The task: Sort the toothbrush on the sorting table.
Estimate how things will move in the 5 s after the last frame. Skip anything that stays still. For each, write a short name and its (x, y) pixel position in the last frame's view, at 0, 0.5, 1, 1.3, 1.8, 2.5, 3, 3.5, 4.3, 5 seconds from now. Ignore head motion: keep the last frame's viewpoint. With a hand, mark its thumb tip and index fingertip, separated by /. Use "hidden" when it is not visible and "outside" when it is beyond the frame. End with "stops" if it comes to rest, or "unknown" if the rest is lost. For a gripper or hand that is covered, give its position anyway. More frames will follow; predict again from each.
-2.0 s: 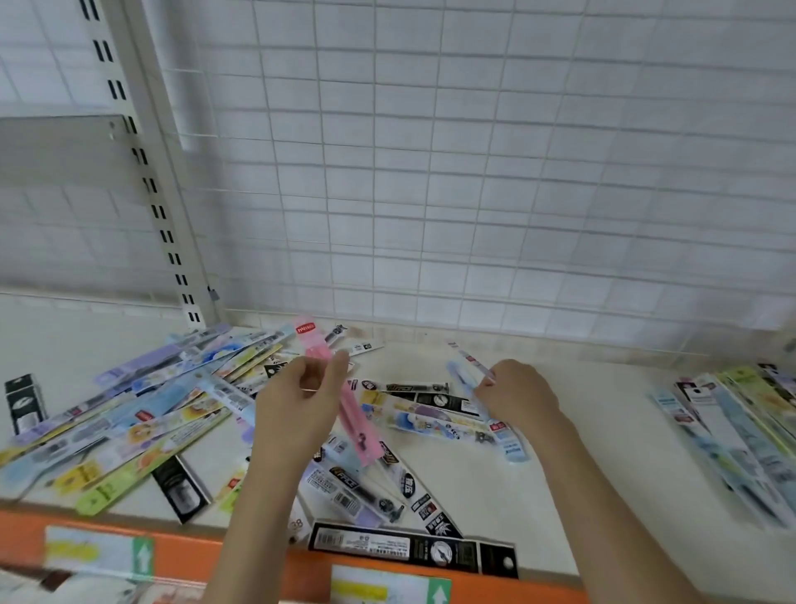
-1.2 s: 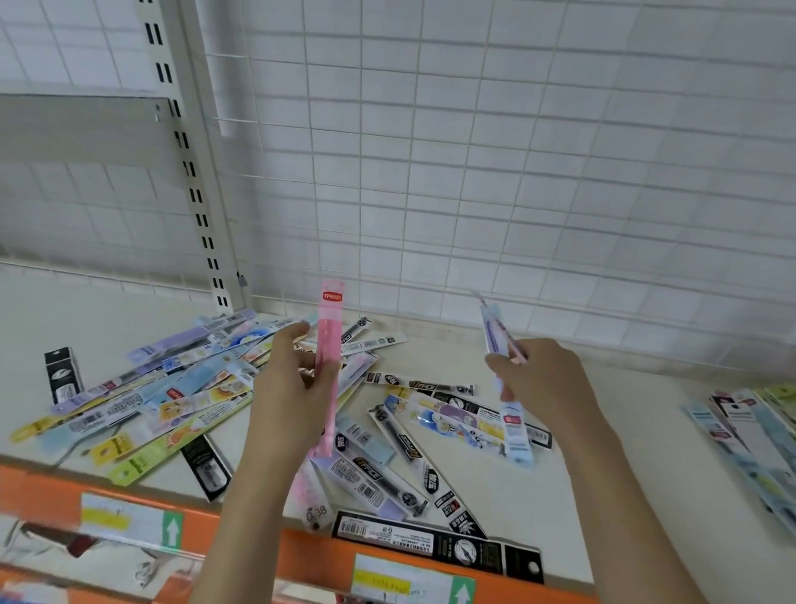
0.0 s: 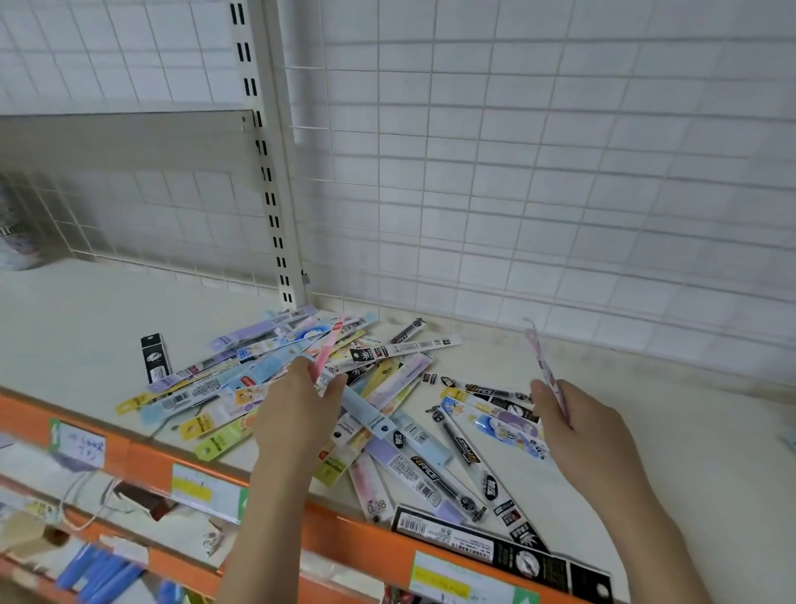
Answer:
bunch of slim packs with a pink pack: (323, 357) (341, 339) (379, 327) (368, 325) (377, 349) (354, 355) (335, 367) (384, 363) (407, 341) (376, 345)
bunch of slim packs with a light blue pack: (546, 371) (556, 383) (535, 402) (517, 410) (546, 394) (514, 392) (465, 419) (539, 372) (552, 375) (561, 372)
black and white slim pack: (485, 478) (485, 478) (485, 478) (485, 478) (485, 478) (485, 478) (500, 496) (539, 395) (551, 391) hidden
left hand: (340, 369)/(313, 372) (356, 358)/(346, 350) (388, 338)/(385, 361) (371, 344)/(373, 382) (384, 357)/(368, 327) (374, 366)/(346, 397) (346, 386)/(322, 414) (391, 393)/(366, 398) (381, 356)/(381, 370) (388, 364)/(373, 357)
right hand: (538, 381)/(554, 425) (554, 397)/(568, 427) (530, 424)/(544, 442) (523, 426)/(543, 443) (552, 408)/(567, 440) (498, 395)/(526, 416) (457, 447)/(482, 453) (523, 379)/(542, 414) (540, 402)/(561, 361) (551, 378)/(565, 422)

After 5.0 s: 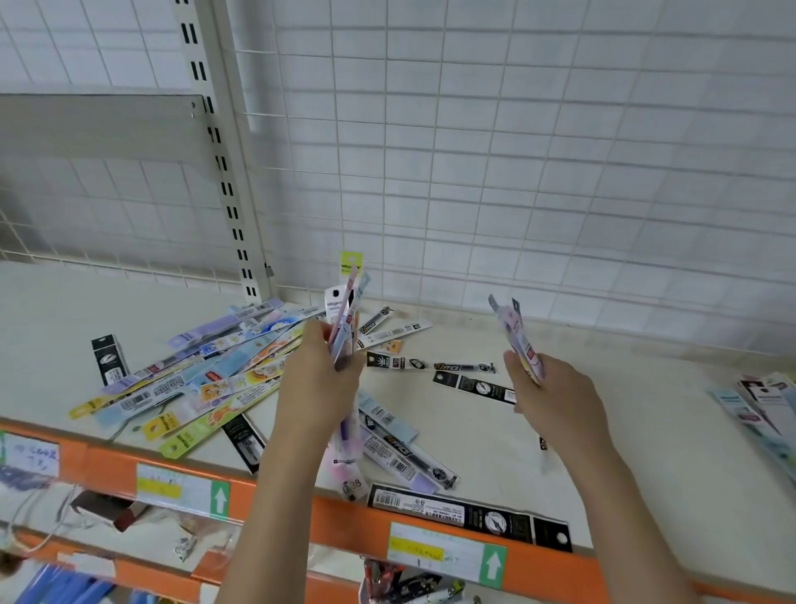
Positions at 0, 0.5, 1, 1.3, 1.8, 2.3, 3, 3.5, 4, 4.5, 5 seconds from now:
bunch of slim packs with a pink pack: (345, 330) (343, 323) (335, 317) (313, 317) (298, 307) (367, 285) (403, 310) (325, 288) (238, 273) (187, 258) (194, 283)
bunch of slim packs with a light blue pack: (521, 346) (491, 362) (482, 346) (457, 331) (420, 346) (473, 331) (504, 345) (476, 356) (439, 331) (366, 292) (351, 308)
left hand: (358, 348)/(342, 342) (359, 327)/(346, 364) (345, 321)/(362, 348) (338, 319)/(336, 351) (311, 315)/(328, 329) (355, 307)/(365, 313) (385, 335)/(377, 332) (344, 310)/(338, 323) (264, 284)/(271, 284) (229, 272)/(210, 276) (214, 291)/(203, 314)
right hand: (512, 352)/(526, 392) (485, 389)/(511, 393) (480, 366)/(493, 374) (467, 352)/(476, 357) (423, 361)/(436, 365) (490, 353)/(495, 350) (507, 365)/(517, 375) (486, 377)/(501, 386) (428, 351)/(441, 364) (343, 317)/(358, 328) (342, 323)/(347, 342)

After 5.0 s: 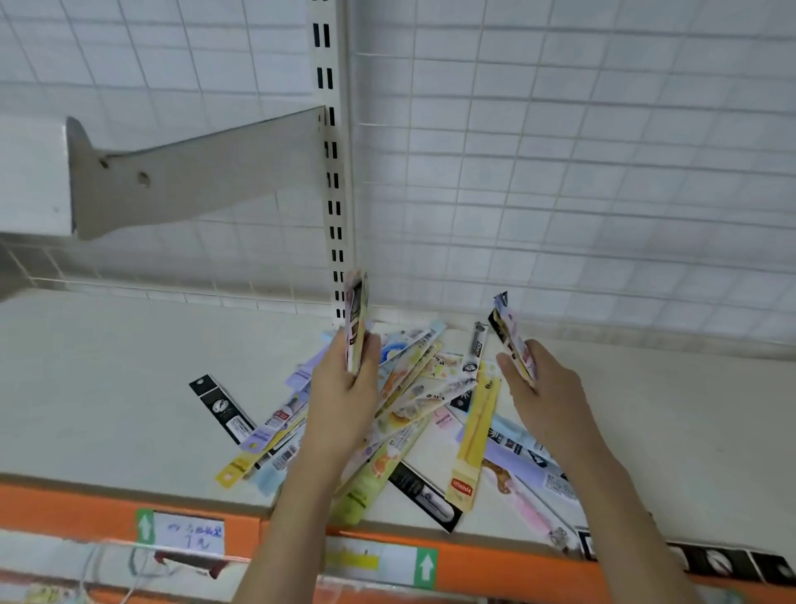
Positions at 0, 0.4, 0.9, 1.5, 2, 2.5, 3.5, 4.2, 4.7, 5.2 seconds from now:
bunch of slim packs with a pink pack: (357, 326) (423, 360) (396, 322) (401, 360) (373, 371) (342, 366) (401, 325) (407, 327) (419, 327) (416, 370)
bunch of slim packs with a light blue pack: (514, 341) (524, 358) (495, 390) (502, 399) (509, 354) (456, 358) (563, 321) (561, 355) (553, 394) (529, 425)
yellow slim pack with red logo: (475, 440) (475, 440) (467, 455) hidden hidden hidden hidden hidden hidden hidden
left hand: (376, 333)/(375, 362) (437, 397)/(407, 405) (382, 349)/(376, 361) (372, 409)/(399, 417) (385, 384)/(403, 390) (380, 380)/(348, 365) (405, 335)/(391, 350) (410, 343)/(390, 358) (421, 361)/(414, 349) (435, 386)/(429, 396)
right hand: (499, 356)/(520, 379) (519, 373)/(541, 397) (499, 409)/(521, 422) (509, 412)/(510, 407) (510, 369)/(527, 381) (484, 369)/(460, 354) (552, 347)/(565, 338) (552, 376)/(582, 389) (549, 418)/(569, 431) (543, 446)/(583, 460)

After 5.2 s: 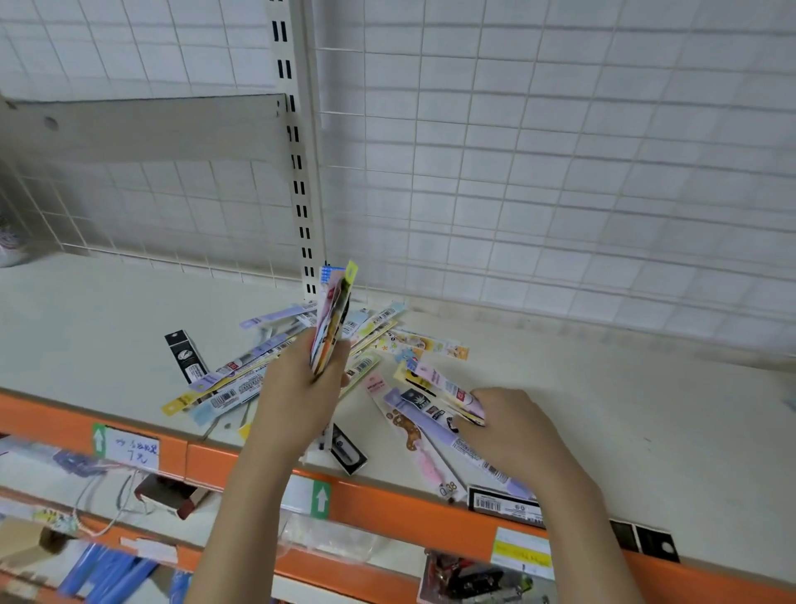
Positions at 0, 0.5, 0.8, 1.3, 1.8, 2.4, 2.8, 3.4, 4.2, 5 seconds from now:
bunch of slim packs with a pink pack: (330, 324) (343, 335) (340, 335) (336, 340) (395, 355) (428, 369) (413, 343) (397, 348) (612, 366) (586, 336)
bunch of slim packs with a light blue pack: (445, 391) (454, 378) (459, 368) (447, 387) (499, 349) (518, 390) (530, 451) (541, 407) (710, 382) (722, 357)
long black pack with barcode: (529, 511) (529, 511) (529, 511) (529, 511) (529, 511) (529, 511) (521, 512) (539, 437) (772, 414) (737, 389)
pink bear pack: (417, 442) (417, 442) (417, 442) (417, 442) (417, 442) (428, 464) (409, 453) (401, 472) (704, 442) hidden
lavender slim pack: (454, 442) (454, 442) (454, 442) (470, 426) hidden hidden hidden hidden hidden hidden
left hand: (343, 338)/(343, 349) (353, 349)/(353, 362) (348, 351)/(348, 367) (347, 356)/(346, 377) (395, 377)/(373, 387) (391, 403)/(391, 397) (407, 382)/(395, 394) (396, 382)/(386, 405) (633, 404)/(658, 429) (628, 352)/(633, 357)
right hand: (458, 413)/(487, 425) (472, 398)/(484, 408) (476, 393)/(482, 377) (460, 412)/(488, 419) (509, 380)/(516, 359) (527, 426)/(540, 435) (532, 512)/(547, 498) (552, 434)/(569, 455) (766, 426)/(787, 421) (727, 391)/(745, 398)

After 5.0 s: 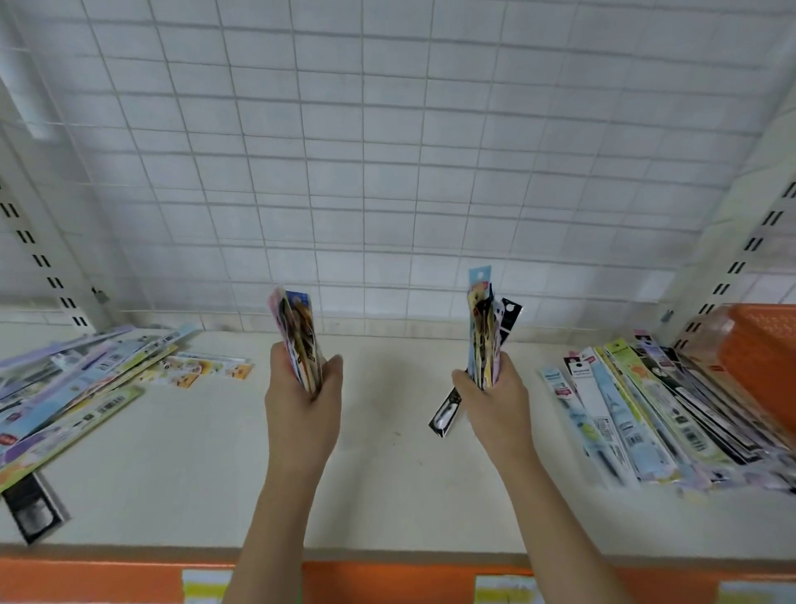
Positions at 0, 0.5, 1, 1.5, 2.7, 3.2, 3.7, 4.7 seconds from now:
bunch of slim packs with a pink pack: (300, 345) (336, 347) (498, 346) (593, 401) (566, 416) (566, 416) (566, 416) hidden
bunch of slim packs with a light blue pack: (484, 339) (486, 335) (627, 292) (669, 383) (659, 401) (659, 401) hidden hidden
yellow-green cartoon pack: (68, 436) (68, 436) (68, 436) (68, 436) (68, 436) (68, 436) (68, 436) (88, 472)
left hand: (335, 356)/(320, 364) (371, 367)/(365, 361) (523, 353)/(531, 366) (614, 395)/(613, 402) (456, 377)/(447, 366) (251, 401)/(256, 400) (154, 415)/(158, 427) outside
right hand: (458, 375)/(472, 378) (487, 367)/(498, 358) (641, 320)/(678, 336) (689, 395)/(705, 359) (579, 356)/(572, 334) (395, 401)/(388, 398) (328, 402)/(319, 404) (64, 432)/(39, 421)

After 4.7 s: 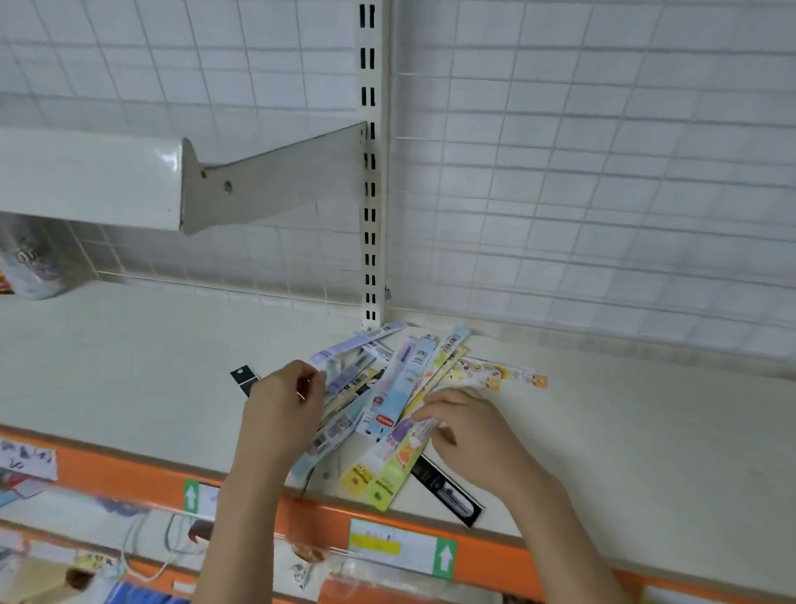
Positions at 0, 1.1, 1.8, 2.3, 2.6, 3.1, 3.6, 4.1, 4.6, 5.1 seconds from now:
yellow-green cartoon pack: (404, 458) (490, 353) (494, 364) (482, 360) (467, 362) (456, 363) (464, 366) (478, 364) (452, 352) (386, 368)
light blue pack with red logo: (403, 384) (404, 378) (408, 354) (365, 340) (348, 329) (303, 321) (335, 369) (366, 381) (332, 364) (292, 345)
left hand: (317, 369)/(318, 384) (401, 351)/(379, 379) (382, 357)/(393, 368) (352, 353)/(357, 339) (333, 342)/(330, 358) (326, 326)/(319, 323) (350, 358)/(356, 340) (353, 411)/(378, 340) (339, 390)/(356, 347) (322, 405)/(320, 328)
right hand: (435, 423)/(404, 409) (512, 386)/(508, 395) (491, 378)/(497, 386) (480, 376)/(490, 390) (466, 376)/(470, 383) (456, 379)/(460, 388) (466, 382)/(466, 384) (480, 381)/(480, 381) (454, 368)/(465, 382) (407, 383)/(388, 374)

